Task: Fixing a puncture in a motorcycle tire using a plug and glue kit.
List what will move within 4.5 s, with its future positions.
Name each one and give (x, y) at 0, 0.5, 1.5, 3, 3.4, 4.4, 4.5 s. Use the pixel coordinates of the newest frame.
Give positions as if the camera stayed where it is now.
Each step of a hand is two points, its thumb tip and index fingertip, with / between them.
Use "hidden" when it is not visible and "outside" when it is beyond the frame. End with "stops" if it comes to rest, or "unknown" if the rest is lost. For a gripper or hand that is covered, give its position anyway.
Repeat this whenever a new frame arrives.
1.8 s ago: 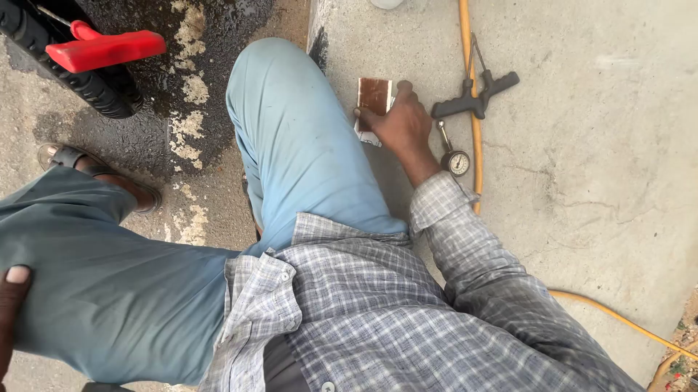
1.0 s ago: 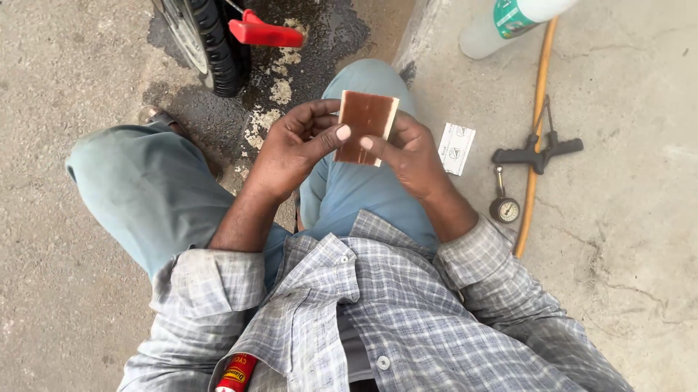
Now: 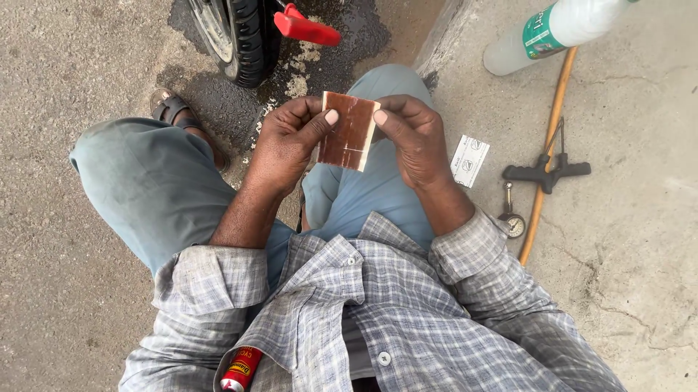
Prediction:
sheet of brown tire plug strips: (348, 131) (346, 131) (347, 133) (342, 136) (350, 102) (336, 101) (335, 101)
right hand: (381, 115)/(377, 107) (376, 116)/(374, 109) (370, 116)/(373, 109) (377, 111)/(368, 111) (348, 120)/(350, 118) (340, 118)/(343, 111) (346, 116)/(344, 113)

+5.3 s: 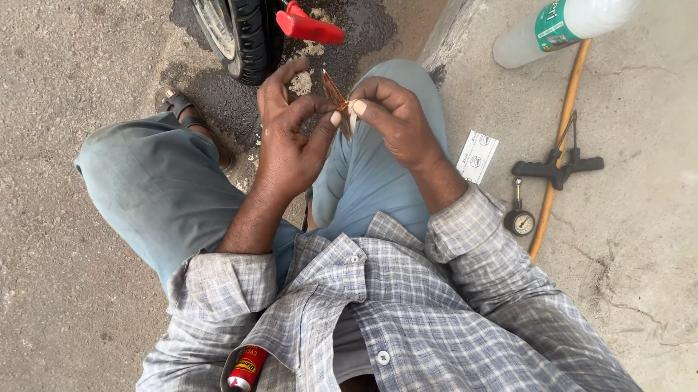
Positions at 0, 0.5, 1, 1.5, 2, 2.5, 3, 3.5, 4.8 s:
sheet of brown tire plug strips: (338, 103) (321, 97) (323, 97) (323, 110) (312, 93) (326, 112) (312, 91) (322, 120) (470, 150)
single brown tire plug strip: hidden hidden hidden hidden hidden hidden hidden (366, 166) (454, 169)
left hand: (333, 112)/(329, 107) (331, 108)/(329, 104) (336, 113)/(336, 108) (321, 102)/(328, 109) (320, 105)/(323, 102) (316, 99)/(321, 107) (310, 100)/(312, 102) (290, 89)/(292, 92) (292, 147)/(297, 130)
right hand: (359, 105)/(353, 105) (347, 116)/(350, 108) (344, 106)/(347, 107) (341, 107)/(347, 105) (336, 107)/(338, 100) (337, 112)/(345, 110) (327, 118)/(333, 114) (392, 188)/(403, 200) (461, 162)/(464, 147)

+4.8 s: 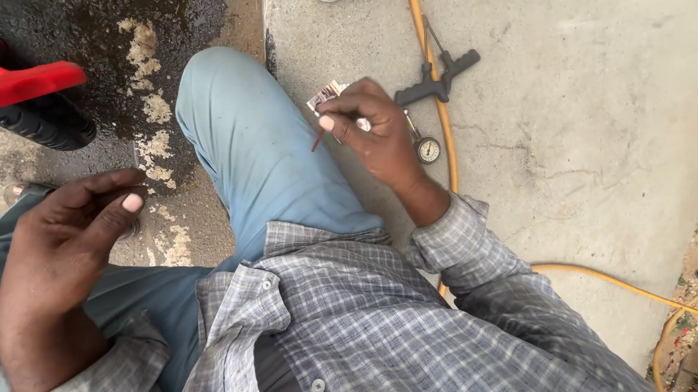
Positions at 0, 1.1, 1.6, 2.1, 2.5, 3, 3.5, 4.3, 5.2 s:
single brown tire plug strip: (321, 135) hidden hidden hidden (255, 156) (221, 160) (190, 162) hidden hidden
black T-handle plug insertion needle: (454, 66) (458, 58) (460, 52) (222, 196) (197, 203) (213, 211) (214, 198) (223, 183) (222, 181)
left hand: (134, 200)/(134, 178) (146, 195)/(142, 186) (146, 198)/(139, 188) (232, 191)/(208, 140) (199, 181)/(205, 174) (214, 200)/(210, 196) (221, 200)/(217, 198) (236, 208)/(224, 194) (228, 202)/(224, 192)
right hand: (323, 125)/(319, 109) (427, 70)/(438, 69) (452, 52)/(455, 48) (225, 166)/(210, 139) (224, 131)/(220, 130) (208, 144)/(205, 141) (186, 148)/(184, 153) (207, 151)/(210, 152) (213, 140)/(215, 147)

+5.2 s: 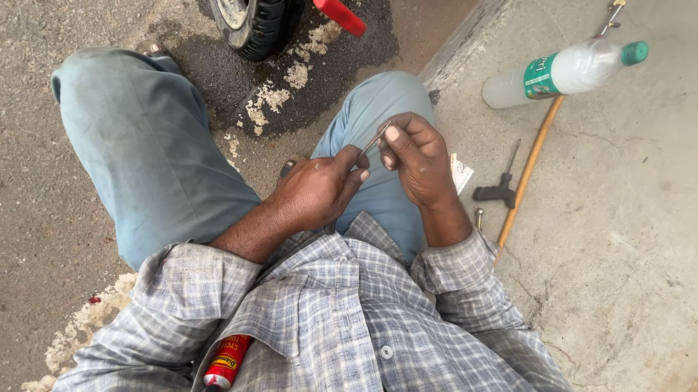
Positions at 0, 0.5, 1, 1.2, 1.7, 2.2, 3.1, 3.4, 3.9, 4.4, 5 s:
single brown tire plug strip: hidden hidden hidden hidden (376, 139) (383, 137) (307, 77) (340, 74) (333, 85) (315, 111) (333, 96)
black T-handle plug insertion needle: (360, 157) (361, 156) (359, 159) (357, 156) (360, 155) (363, 157) (314, 150) (357, 156) (373, 157) (363, 169) (386, 167)
left hand: (365, 175)/(359, 166) (365, 178)/(360, 167) (361, 176)/(355, 164) (359, 173)/(355, 163) (358, 174)/(354, 167) (362, 180)/(358, 169) (305, 105)/(331, 123) (326, 117)/(349, 117) (310, 107)/(313, 108) (302, 122)/(301, 126) (325, 125)/(322, 137)
right hand: (393, 128)/(386, 133) (387, 132)/(380, 139) (423, 119)/(385, 117) (392, 134)/(378, 134) (382, 139)/(379, 140) (391, 137)/(383, 138) (338, 194)/(354, 124) (339, 179)/(339, 138) (361, 168)/(356, 142) (343, 173)/(350, 155) (369, 166)/(366, 158)

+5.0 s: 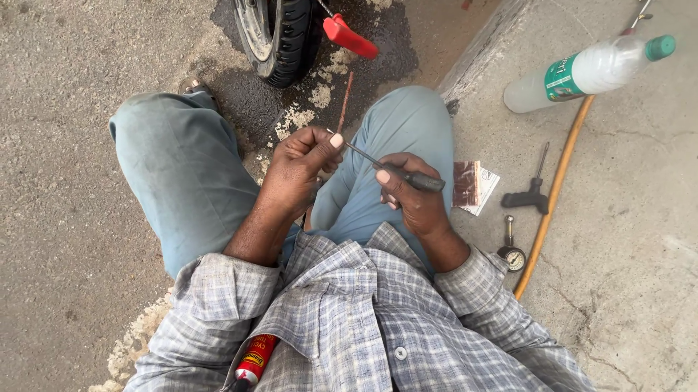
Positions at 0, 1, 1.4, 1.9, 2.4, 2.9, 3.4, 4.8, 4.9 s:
single brown tire plug strip: (344, 111) (355, 120) (362, 114) (365, 121) (375, 107) (292, 112) (212, 7) (298, 48) (307, 56)
black T-handle plug insertion needle: (400, 174) (427, 163) (432, 165) (443, 156) (445, 159) (343, 170) (246, 69) (299, 120) (302, 125)
red and yellow glue tube: (255, 357) (255, 357) (255, 357) (255, 357) (255, 357) (255, 357) hidden (359, 145) (356, 149)
small black glue tube cap: (241, 384) (241, 384) (241, 384) (241, 384) (241, 384) (241, 384) hidden (348, 104) (343, 109)
left hand: (337, 138)/(336, 149) (338, 152)/(333, 162) (339, 139)/(348, 148) (344, 154)/(344, 162) (315, 126)/(356, 139) (319, 124)/(363, 132) (250, 26)/(263, 51) (334, 102)/(338, 81) (340, 112)/(346, 96)
right hand: (382, 174)/(380, 166) (409, 154)/(407, 149) (408, 158)/(410, 149) (420, 150)/(422, 142) (421, 151)/(427, 140) (343, 201)/(343, 153) outside/(240, 384) (368, 99)/(355, 92) (364, 102)/(352, 99)

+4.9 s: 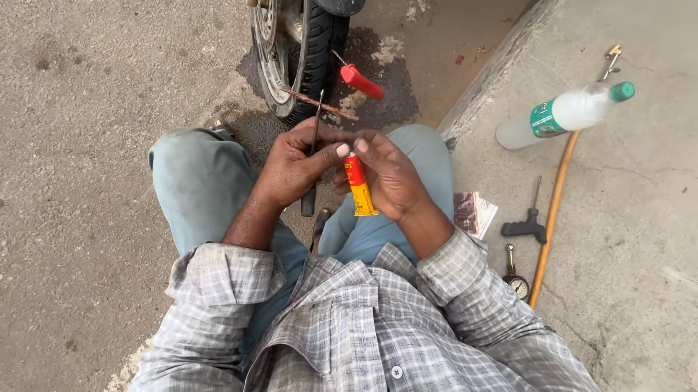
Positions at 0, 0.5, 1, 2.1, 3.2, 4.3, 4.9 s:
single brown tire plug strip: (318, 105) (298, 96) (311, 98) (319, 105) (326, 108) (328, 112) (329, 113)
black T-handle plug insertion needle: (312, 161) (300, 148) (307, 152) (313, 154) (319, 149) stops
red and yellow glue tube: (359, 184) (357, 142) (365, 145) (362, 146) (396, 92) (375, 102) (369, 97)
small black glue tube cap: (348, 147) (322, 124) hidden hidden hidden hidden hidden
left hand: (345, 150)/(351, 137) (324, 127)/(317, 127) (327, 127)/(320, 135) (329, 131)/(315, 148) (329, 133)/(315, 156) (324, 142)/(316, 151) (325, 141)/(317, 148)
right hand: (366, 143)/(356, 140) (381, 150)/(368, 141) (390, 151)/(379, 135) (388, 149)/(375, 133) (435, 96)/(427, 83) (397, 101)/(400, 78) (394, 96)/(398, 70)

